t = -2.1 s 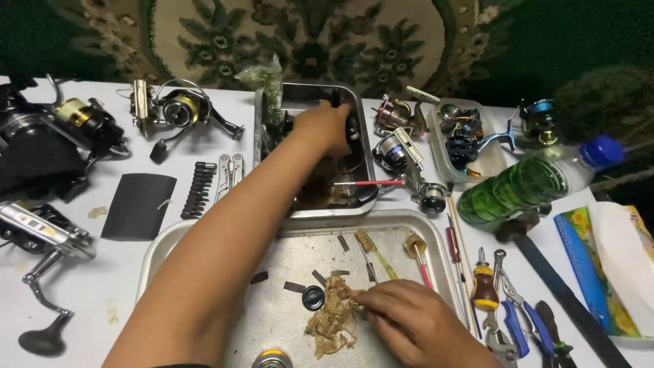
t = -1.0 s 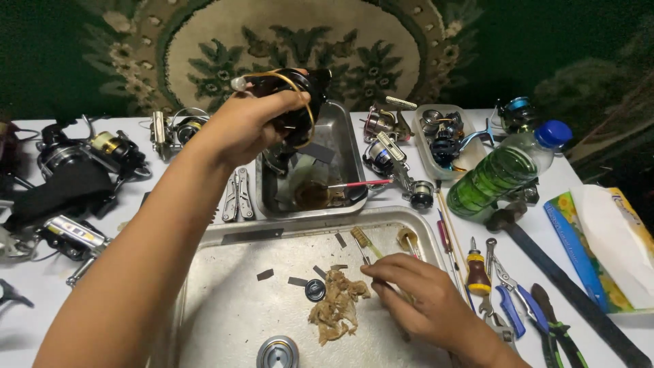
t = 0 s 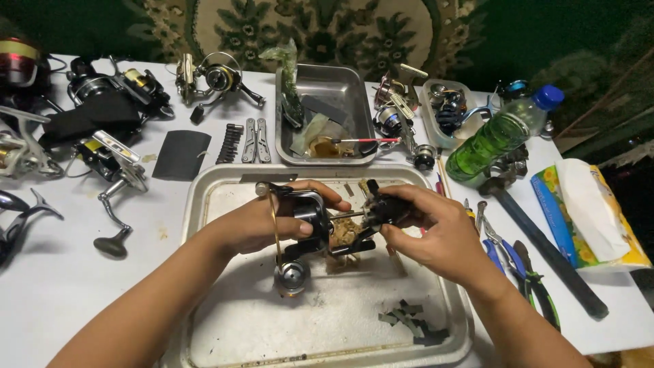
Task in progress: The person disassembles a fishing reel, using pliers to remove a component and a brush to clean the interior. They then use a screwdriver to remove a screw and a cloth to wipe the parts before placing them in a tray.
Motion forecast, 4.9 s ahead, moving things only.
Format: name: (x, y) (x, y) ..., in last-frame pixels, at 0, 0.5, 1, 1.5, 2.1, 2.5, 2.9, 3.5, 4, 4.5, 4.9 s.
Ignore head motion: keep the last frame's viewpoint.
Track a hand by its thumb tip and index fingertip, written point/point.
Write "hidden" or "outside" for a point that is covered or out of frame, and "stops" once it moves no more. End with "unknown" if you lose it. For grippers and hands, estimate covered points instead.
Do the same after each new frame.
black reel rotor with gold bail wire: (306, 218) (252, 204) (168, 183) (192, 169) (307, 162) (311, 178) (313, 185) (322, 203) stops
black reel body with shaft and foot: (387, 210) (430, 179) (250, 179) (220, 212) (228, 193) stops
small silver spanner: (480, 218) (480, 218) (480, 218) (480, 218) (480, 218) (478, 215) (501, 193) (351, 214) (355, 234) stops
left hand: (314, 230)/(339, 198) (256, 205)/(283, 170) (177, 182)/(184, 150) (195, 152)/(194, 131) (327, 179)/(309, 145) (328, 195)/(317, 151) (338, 206)/(308, 152) (341, 231)/(334, 182) (334, 215)/(335, 183) (319, 196)/(333, 182) (325, 206)/(334, 178)
right hand: (385, 231)/(384, 190) (429, 193)/(424, 165) (256, 188)/(236, 180) (214, 211)/(215, 202) (497, 201)/(495, 202) (476, 219)/(480, 235) (502, 202)/(501, 198) (370, 227)/(357, 215) (371, 247)/(363, 237) (368, 248)/(366, 243) (363, 247)/(362, 240)

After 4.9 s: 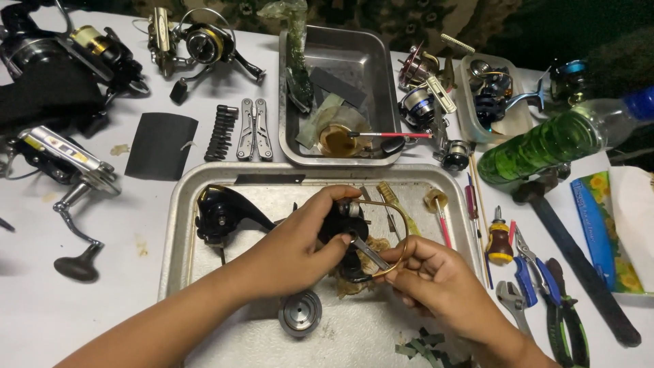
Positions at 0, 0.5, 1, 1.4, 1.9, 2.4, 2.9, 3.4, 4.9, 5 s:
black reel rotor with gold bail wire: (346, 230) (346, 222) (338, 216) (320, 208) (317, 197) (341, 202) (344, 208) (349, 224) stops
small silver spanner: (372, 255) (387, 259) (558, 228) (639, 287) (555, 243) (524, 235) stops
adjustable wrench: (515, 307) (515, 307) (515, 307) (515, 307) (515, 307) (519, 307) (542, 310) (396, 240) (382, 227) (382, 228)
left hand: (348, 238)/(358, 196) (336, 217)/(351, 191) (329, 211)/(345, 187) (316, 209)/(322, 177) (310, 211)/(315, 166) (337, 225)/(334, 172) (337, 225)/(349, 179) (344, 241)/(359, 185) (357, 246)/(348, 195) (357, 244)/(348, 196)
right hand: (386, 274)/(385, 264) (407, 279)/(392, 253) (553, 254)/(557, 242) (627, 308)/(631, 284) (559, 288)/(561, 285) (516, 331)/(531, 309) (535, 323)/(525, 315) (403, 249)/(397, 245) (388, 242)/(393, 234) (389, 241)/(396, 238)

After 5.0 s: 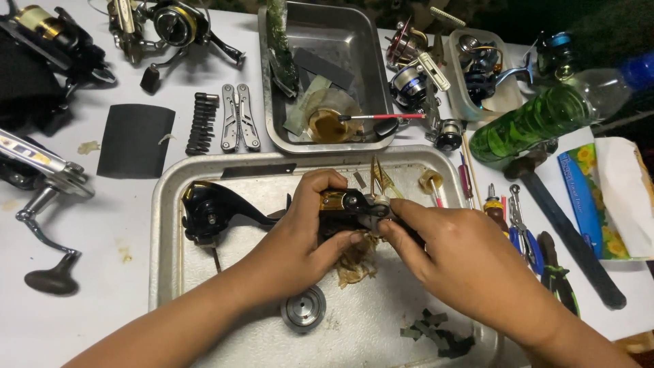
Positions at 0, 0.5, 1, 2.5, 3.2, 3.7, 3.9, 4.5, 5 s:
black reel rotor with gold bail wire: (343, 212) (338, 209) (336, 206) (329, 200) (326, 201) (321, 202) (320, 203) (329, 202) (324, 204)
adjustable wrench: (382, 217) (377, 215) (375, 213) (372, 208) (369, 207) (362, 205) stops
left hand: (355, 235)/(343, 185) (354, 233)/(341, 183) (350, 232)/(338, 182) (344, 224)/(329, 177) (345, 223)/(327, 178) (342, 219)/(320, 177) (343, 221)/(322, 179) (345, 228)/(327, 176) (336, 226)/(322, 179)
right hand: (387, 230)/(394, 225) (381, 224)/(396, 229) (378, 224)/(398, 230) (373, 215)/(385, 217) (368, 218)/(380, 223) (365, 219)/(377, 219) (363, 220)/(383, 224) (362, 226)/(374, 183) (357, 226)/(377, 213)

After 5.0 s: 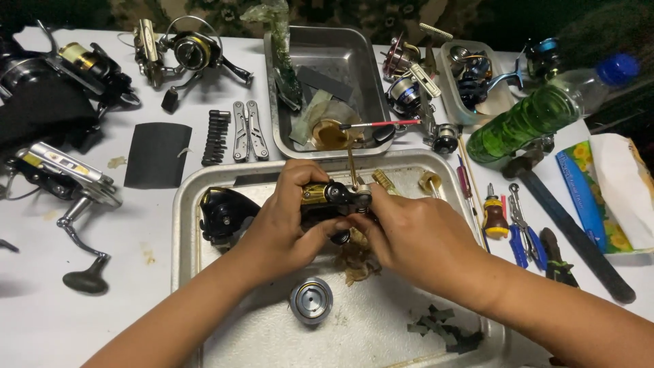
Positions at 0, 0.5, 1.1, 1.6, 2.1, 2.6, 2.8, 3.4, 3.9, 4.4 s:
black reel rotor with gold bail wire: (326, 201) (320, 198) (282, 188) (286, 179) (294, 187) (305, 198) (306, 201) (312, 188) (330, 187) (342, 212)
adjustable wrench: (363, 204) (357, 203) (310, 196) (314, 192) (408, 190) (386, 211) (368, 214) (395, 191) (378, 157) (382, 170)
left hand: (338, 222)/(324, 179) (338, 216)/(323, 176) (259, 174)/(277, 167) (260, 152)/(283, 159) (256, 143)/(305, 154) (261, 158)/(311, 156) (283, 189)/(318, 172) (273, 169)/(306, 159) (314, 186)/(335, 149) (351, 226)/(359, 180)
right hand: (358, 222)/(376, 210) (351, 218)/(370, 207) (305, 212)/(325, 194) (308, 208)/(327, 192) (400, 200)/(401, 204) (382, 225)/(387, 233) (369, 227)/(385, 242) (394, 201)/(388, 203) (362, 182)/(351, 165) (373, 193)/(369, 153)

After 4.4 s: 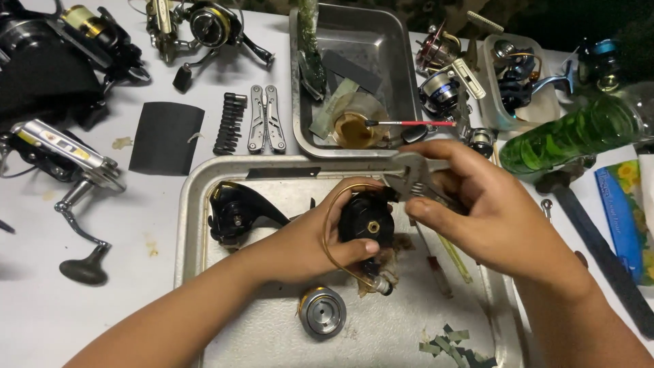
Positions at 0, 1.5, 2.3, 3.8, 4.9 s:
black reel rotor with gold bail wire: (367, 224) (362, 226) (356, 225) (356, 228) (360, 235)
adjustable wrench: (417, 182) (392, 232) (384, 233) (384, 234) (391, 243)
left hand: (377, 243)/(388, 189) (378, 249)/(384, 191) (380, 254)/(379, 196) (377, 256)/(379, 200) (386, 246)/(385, 205)
right hand: (407, 209)/(402, 159) (393, 246)/(401, 252) (387, 244)/(404, 260) (388, 247)/(388, 261) (398, 252)/(411, 279)

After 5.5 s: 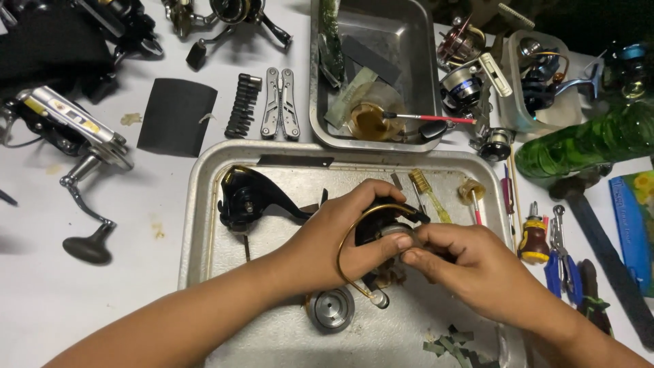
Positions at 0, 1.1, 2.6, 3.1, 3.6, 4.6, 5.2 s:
adjustable wrench: (405, 239) (401, 241) (406, 254) (416, 240) (413, 243) (411, 240) (408, 239)
left hand: (407, 242)/(405, 203) (406, 239)/(404, 205) (417, 234)/(423, 224) (393, 203)/(412, 195) stops
right hand: (407, 256)/(426, 275) (406, 253)/(409, 268) (410, 258)/(429, 279) (415, 250)/(437, 271) (415, 251)/(421, 270) (416, 249)/(432, 270) (409, 250)/(430, 268)

